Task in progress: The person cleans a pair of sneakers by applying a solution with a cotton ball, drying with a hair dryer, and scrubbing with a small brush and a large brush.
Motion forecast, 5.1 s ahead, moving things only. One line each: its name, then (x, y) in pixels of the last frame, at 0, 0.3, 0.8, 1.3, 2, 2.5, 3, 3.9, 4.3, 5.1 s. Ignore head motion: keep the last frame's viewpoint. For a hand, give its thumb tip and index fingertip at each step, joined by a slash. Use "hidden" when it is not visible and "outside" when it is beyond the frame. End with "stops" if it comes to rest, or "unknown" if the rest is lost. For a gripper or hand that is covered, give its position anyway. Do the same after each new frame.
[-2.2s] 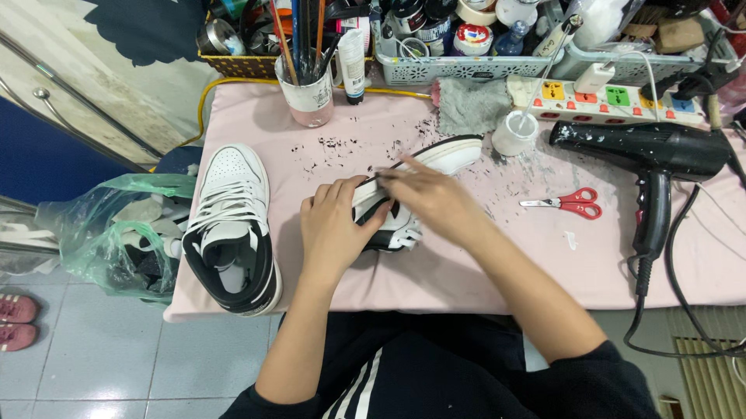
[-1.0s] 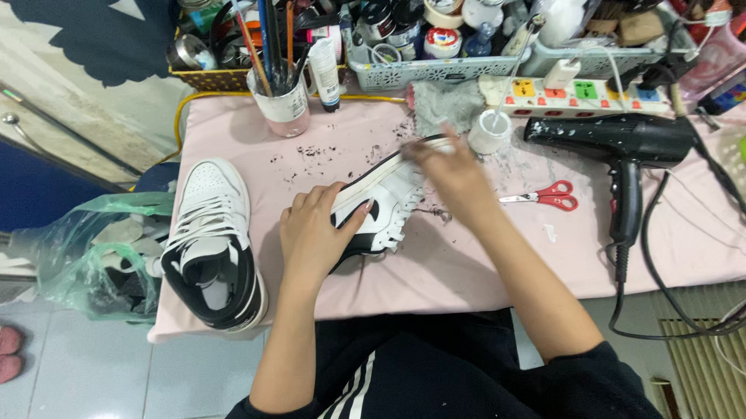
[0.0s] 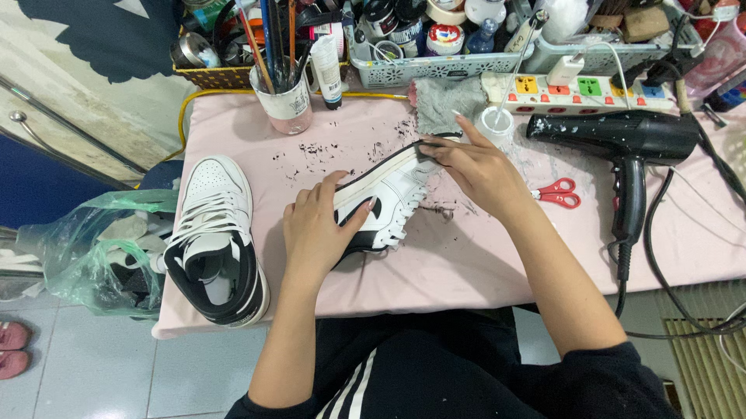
white and black sneaker: (373, 200) (380, 194) (391, 199) (400, 196) (401, 200) (413, 204) (412, 206) (415, 199) (424, 203) (427, 198)
small gray sandpaper piece: (427, 147) (423, 138) (465, 131) (490, 122) (469, 127) (471, 119) (498, 116) (458, 106) (436, 123) (485, 106)
left hand: (368, 210)/(341, 178) (397, 252)/(365, 158) (369, 236)/(373, 156) (382, 255)/(380, 161) (394, 266)/(377, 172) (406, 268)/(381, 179) (397, 278)/(374, 193) (393, 262)/(381, 183) (404, 262)/(397, 188) (399, 257)/(396, 183)
right hand: (440, 164)/(436, 159) (433, 157)/(435, 154) (478, 141)/(486, 139) (490, 137)/(492, 139) (479, 146)/(475, 148) (489, 141)/(495, 154) (513, 138)/(527, 147) (480, 122)/(492, 121) (465, 135)/(469, 139) (503, 121)/(508, 135)

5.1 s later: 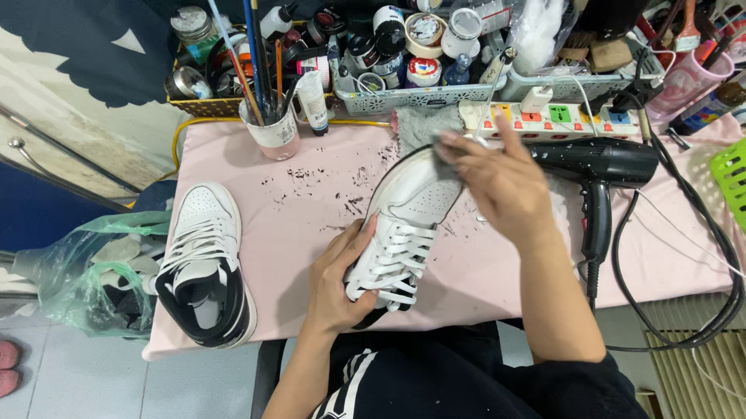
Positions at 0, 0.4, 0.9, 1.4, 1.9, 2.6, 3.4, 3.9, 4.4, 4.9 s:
small gray sandpaper piece: (448, 151) (438, 150) (456, 150) (416, 159) (389, 192) (452, 162) (477, 158) (453, 141) (467, 160) (462, 169)
left hand: (373, 289)/(370, 219) (375, 281)/(362, 218) (359, 284)/(361, 220) (371, 291)/(366, 228) (382, 292)/(373, 221) (385, 302)/(376, 230) (359, 292)/(367, 225) (355, 283)/(366, 224) (340, 278)/(363, 228) (331, 261)/(360, 236)
right hand: (464, 165)/(469, 178) (466, 159)/(471, 168) (469, 156)/(457, 163) (441, 164)/(449, 170) (418, 194)/(422, 196) (464, 170)/(472, 182) (495, 166)/(508, 171) (483, 165)/(480, 166) (484, 164)/(484, 166) (473, 176)/(488, 189)

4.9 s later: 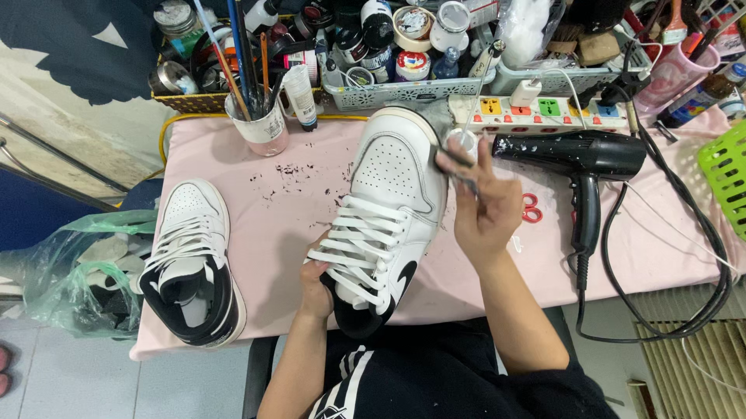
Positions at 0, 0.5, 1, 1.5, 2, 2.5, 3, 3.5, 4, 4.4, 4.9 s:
white and black sneaker: (382, 221) (390, 226) (381, 227) (374, 219) (363, 201) (352, 185) (354, 192) (352, 201) (329, 198) (372, 190) (383, 187)
small gray sandpaper piece: (452, 162) (458, 160) (440, 162) (434, 161) (431, 178) (407, 208) (454, 161) (436, 151) (422, 110) stops
left hand: (323, 257)/(353, 231) (325, 257)/(348, 246) (317, 254)/(345, 241) (312, 257)/(334, 239) (304, 246)/(334, 224) (303, 236)/(329, 215) (292, 236)/(319, 213) (293, 234)/(322, 210) (281, 239)/(301, 226) (359, 237)/(341, 173) (405, 232)/(362, 162)
right hand: (464, 169)/(479, 182) (468, 176)/(483, 187) (450, 174)/(454, 177) (437, 176)/(450, 186) (435, 203)/(441, 214) (415, 217)/(425, 228) (473, 159)/(475, 168) (440, 157)/(445, 154) (463, 207)/(459, 193) (573, 213)/(562, 206) (570, 65)/(588, 59)

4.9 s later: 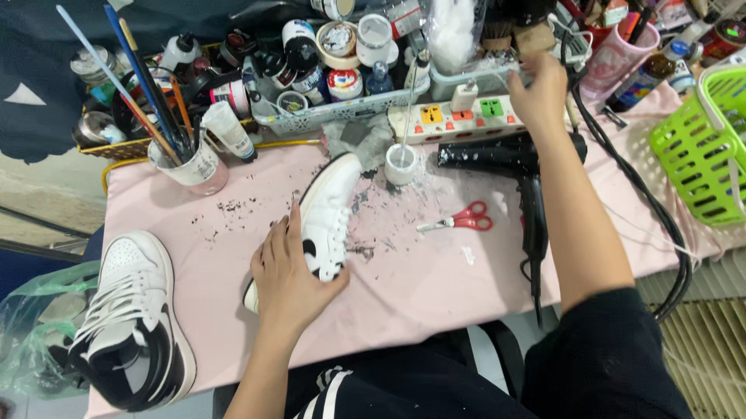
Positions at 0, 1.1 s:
white and black sneaker: (317, 227) (319, 242)
large dark-bristled brush: (527, 12) (471, 247)
left hand: (348, 268)/(289, 205) (289, 271)/(263, 232)
right hand: (510, 72)/(527, 63) (512, 193)/(465, 184)

